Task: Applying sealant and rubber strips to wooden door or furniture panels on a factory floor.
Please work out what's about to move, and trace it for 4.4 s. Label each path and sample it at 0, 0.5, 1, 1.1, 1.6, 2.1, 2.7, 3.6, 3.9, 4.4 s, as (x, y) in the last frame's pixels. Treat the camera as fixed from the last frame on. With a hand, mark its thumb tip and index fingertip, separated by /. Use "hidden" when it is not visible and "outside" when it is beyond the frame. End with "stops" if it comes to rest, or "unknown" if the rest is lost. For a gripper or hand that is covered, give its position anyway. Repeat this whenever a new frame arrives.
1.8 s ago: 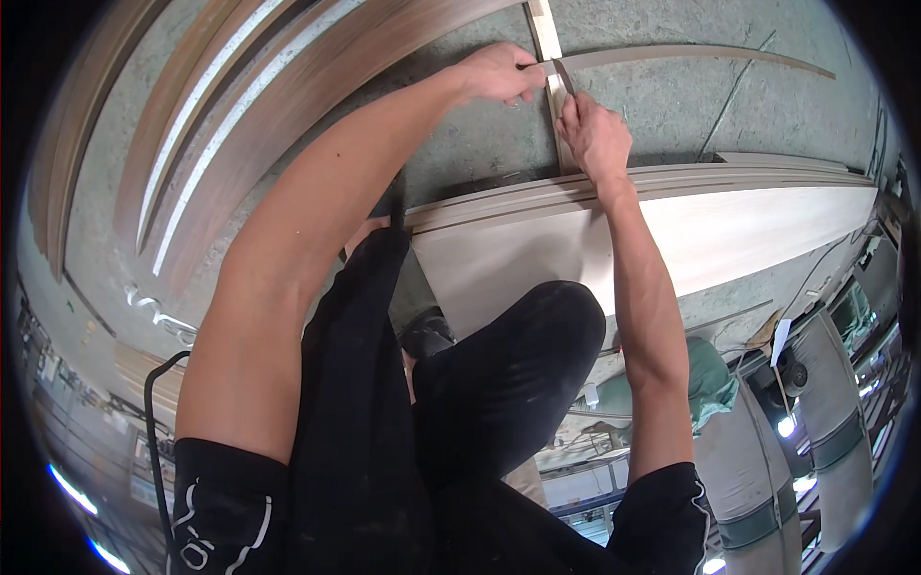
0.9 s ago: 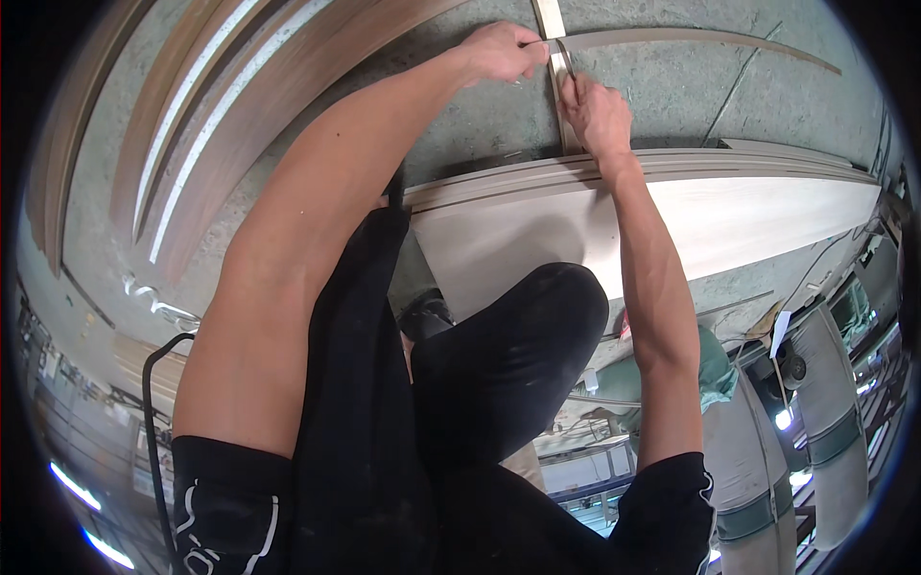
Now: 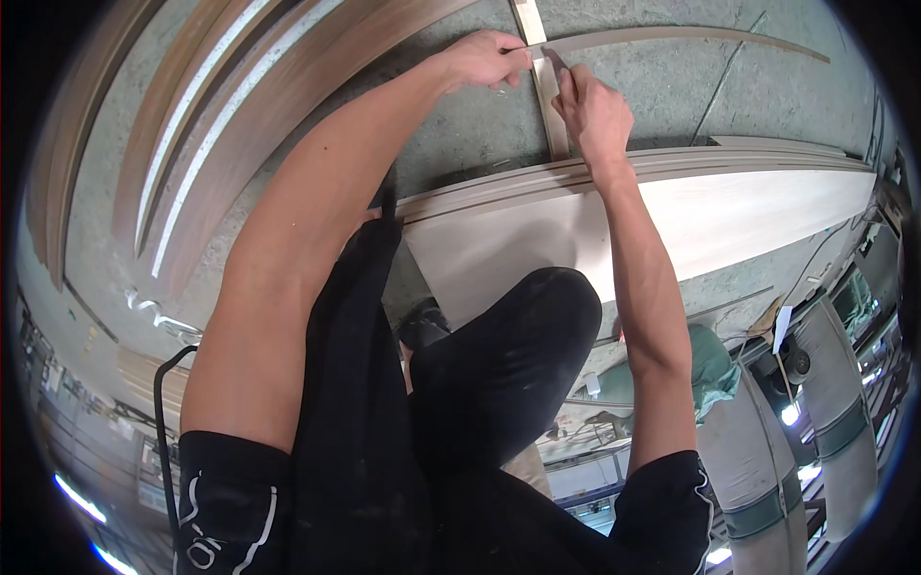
long thin wood-grain trim strip: (685, 32) (681, 32) (679, 32) (679, 33) (679, 31) (679, 33) (676, 31) (679, 35) (679, 2) (715, 37)
small metal blade: (555, 62) (550, 54) (554, 54) (554, 55) (553, 53) (553, 52) (547, 51) (553, 65) (560, 79) (695, 57)
left hand: (535, 57)/(528, 70) (536, 56)/(528, 69) (537, 57)/(530, 70) (537, 58)/(530, 70) (537, 57)/(530, 70) (535, 59)/(530, 70) (530, 51)/(527, 66) (531, 55)/(531, 70) (527, 31)/(520, 43) (566, 111)/(569, 114)
right hand: (558, 81)/(574, 91) (554, 69)/(569, 80) (558, 71)/(564, 81) (558, 71)/(563, 83) (560, 67)/(562, 80) (560, 68)/(564, 80) (550, 84)/(562, 86) (556, 90)/(564, 92) (558, 101)/(569, 108) (669, 56)/(646, 55)

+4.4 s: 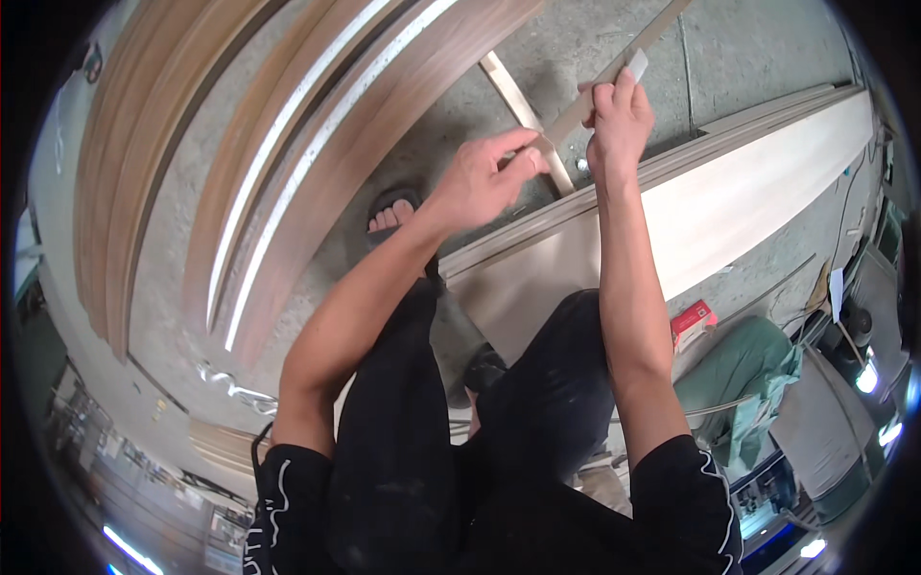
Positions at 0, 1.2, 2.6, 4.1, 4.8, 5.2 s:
long thin wood-grain trim strip: (640, 42) (619, 6) (608, 8) (585, 34) hidden hidden
small metal blade: (636, 66) (526, 110) (525, 109) (534, 101) (531, 105) (540, 119)
left hand: (540, 158)/(547, 159) (511, 117)/(507, 134) (510, 113)/(507, 133) (518, 109)/(508, 128) (507, 103)/(506, 115) (499, 96)/(498, 105)
right hand: (615, 76)/(598, 82) (533, 125)/(548, 129) (534, 128)/(538, 126) (536, 118)/(553, 123) (529, 114)/(546, 117) (541, 127)/(554, 129)

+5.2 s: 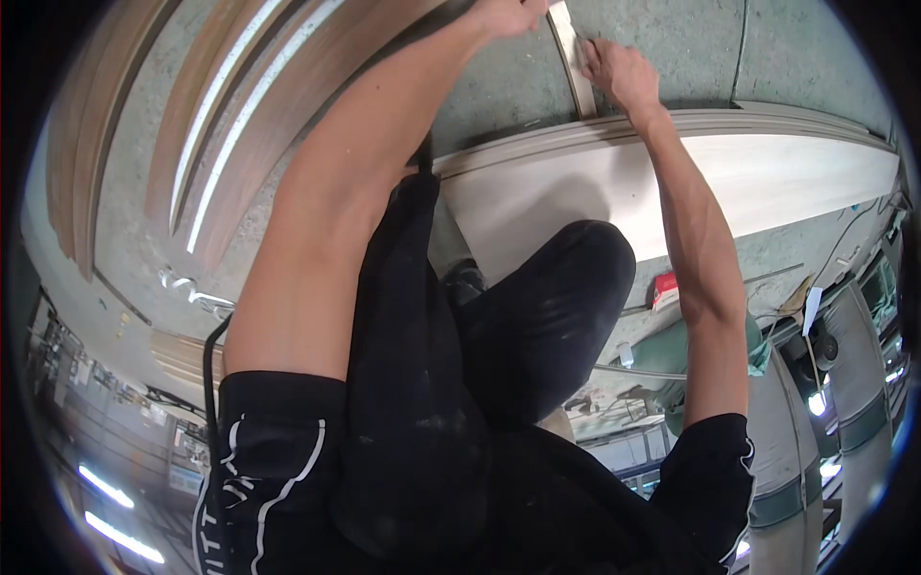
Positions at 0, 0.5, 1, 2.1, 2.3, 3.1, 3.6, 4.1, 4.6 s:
long thin wood-grain trim strip: hidden hidden hidden (711, 47) (684, 27) (663, 65) (881, 425) hidden hidden
small metal blade: (581, 42) (827, 53) hidden (618, 98) stops
yellow utility knife: hidden hidden hidden (672, 145) (622, 120) (597, 41) (601, 47) (606, 53) (612, 60)
left hand: (546, 5)/(541, 15) (738, 220)/(728, 184) (426, 20)/(409, 21) (224, 197)/(249, 169) (177, 222)/(208, 175) (269, 285)/(282, 277) unknown
right hand: (585, 47)/(597, 54) (857, 104)/(821, 86) unknown

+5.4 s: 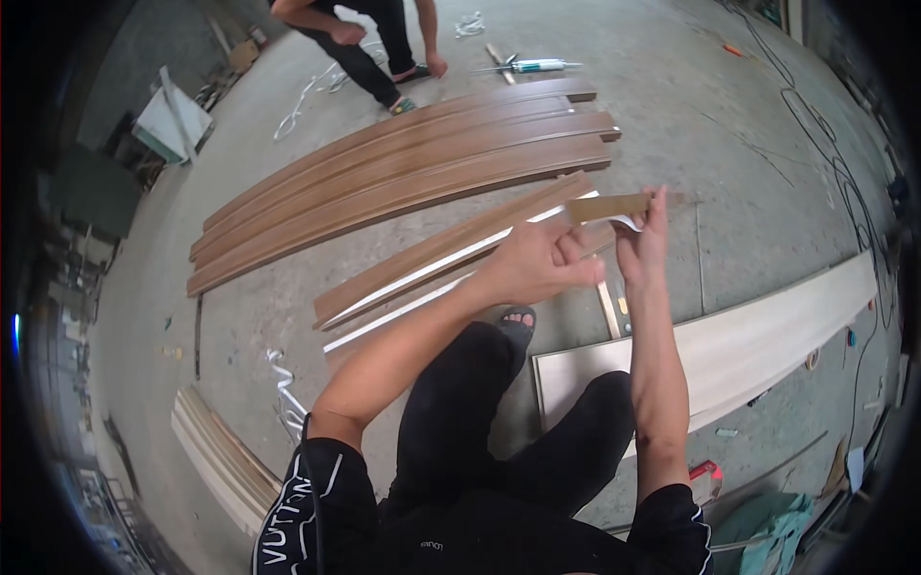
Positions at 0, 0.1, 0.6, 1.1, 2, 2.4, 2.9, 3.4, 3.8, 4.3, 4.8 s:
long thin wood-grain trim strip: (630, 204) (597, 207) (508, 247) (481, 277) (448, 280) (443, 291) (466, 293) (462, 296) (476, 293) (463, 295) (442, 296)
white tape backing paper: (619, 220) (585, 228) (590, 267) (588, 275) (535, 257) (505, 275) (518, 275) (510, 277) (516, 279) (510, 281) (516, 273)
short white-backed trim offcut: hidden hidden (440, 372) (440, 372) (440, 372) (440, 372) (440, 372) (438, 378) (369, 283) (375, 212) (375, 212)
left hand: (597, 280)/(570, 260) (578, 248)/(569, 243) (409, 278)/(425, 287) (357, 346)/(361, 346) (357, 343)/(348, 354) (344, 350)/(323, 358) (373, 350)/(364, 360) (449, 379)/(446, 389) (384, 286)/(383, 299) (357, 308)/(350, 307) (335, 357)/(327, 362)
right hand: (663, 193)/(643, 196) (624, 196)/(606, 201) (609, 210)/(591, 213) (586, 216)/(574, 220) (553, 225)/(550, 224) (543, 232)/(542, 237) (552, 239)/(552, 243) (547, 240)/(547, 245) (553, 243)/(553, 246) (544, 243)/(544, 250) (550, 238)/(549, 244)

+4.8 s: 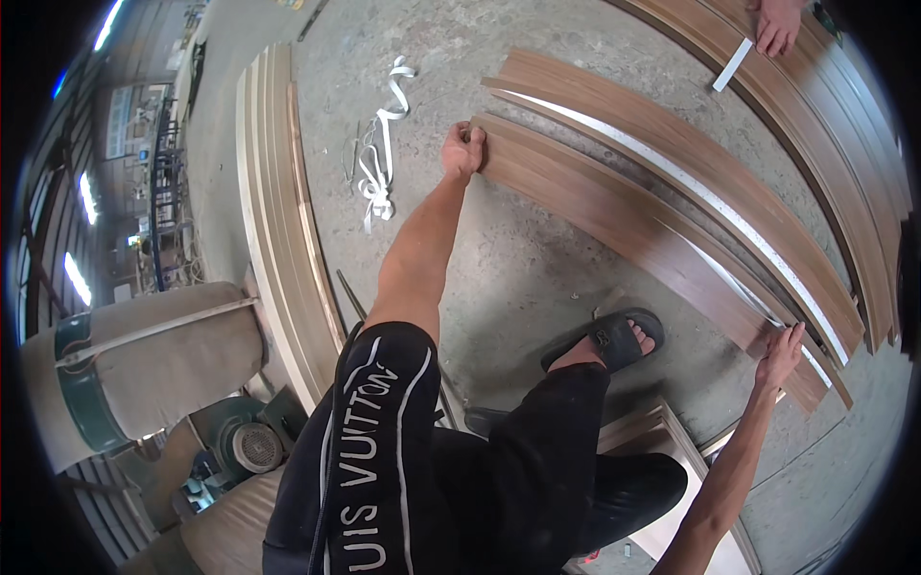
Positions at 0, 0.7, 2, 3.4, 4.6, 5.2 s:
long thin wood-grain trim strip: (673, 221) (674, 219) (688, 245) (691, 229) (685, 242) (683, 236)
white tape backing paper: (741, 290) (739, 290) (827, 422) hidden (724, 533) (724, 533)
left hand: (479, 130)/(465, 123) (484, 122)/(468, 121) (477, 122)/(464, 122) (469, 123)/(454, 126) (454, 117)/(443, 116) (460, 112)/(448, 112)
right hand: (794, 324)/(787, 328) (794, 328)/(786, 336) (849, 486)/(848, 494) unknown

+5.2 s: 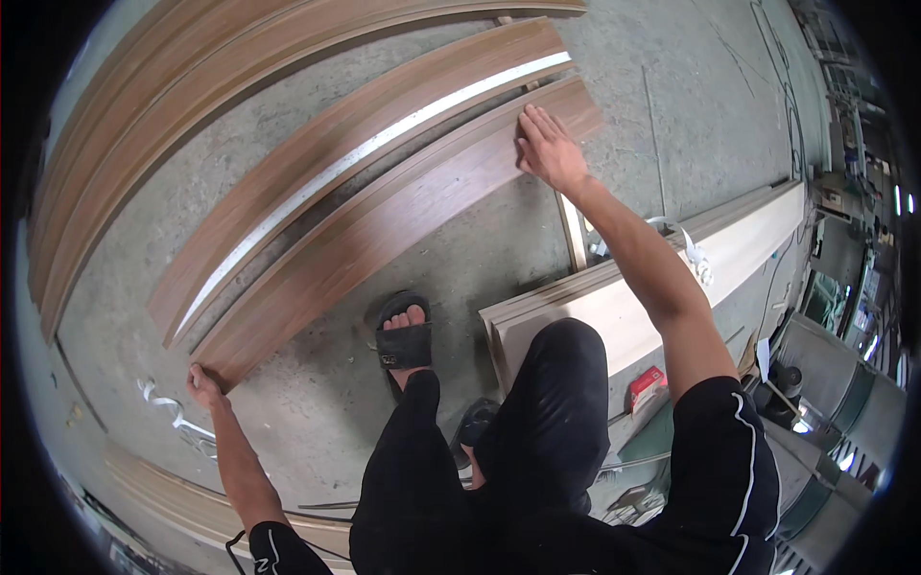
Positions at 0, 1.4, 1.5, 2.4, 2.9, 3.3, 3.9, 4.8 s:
left hand: (191, 365)/(191, 369) (394, 248)/(359, 217) (408, 233)/(372, 199) (414, 239)/(388, 195) (307, 286)/(277, 269) (224, 347)/(207, 354) (208, 347)/(189, 365) (207, 346)/(197, 358)
right hand: (521, 145)/(522, 117) (465, 167)/(465, 136) (475, 161)/(472, 131) (527, 126)/(540, 97) (548, 113)/(553, 85) (572, 105)/(576, 80) (576, 94)/(578, 76) (577, 90)/(587, 77)

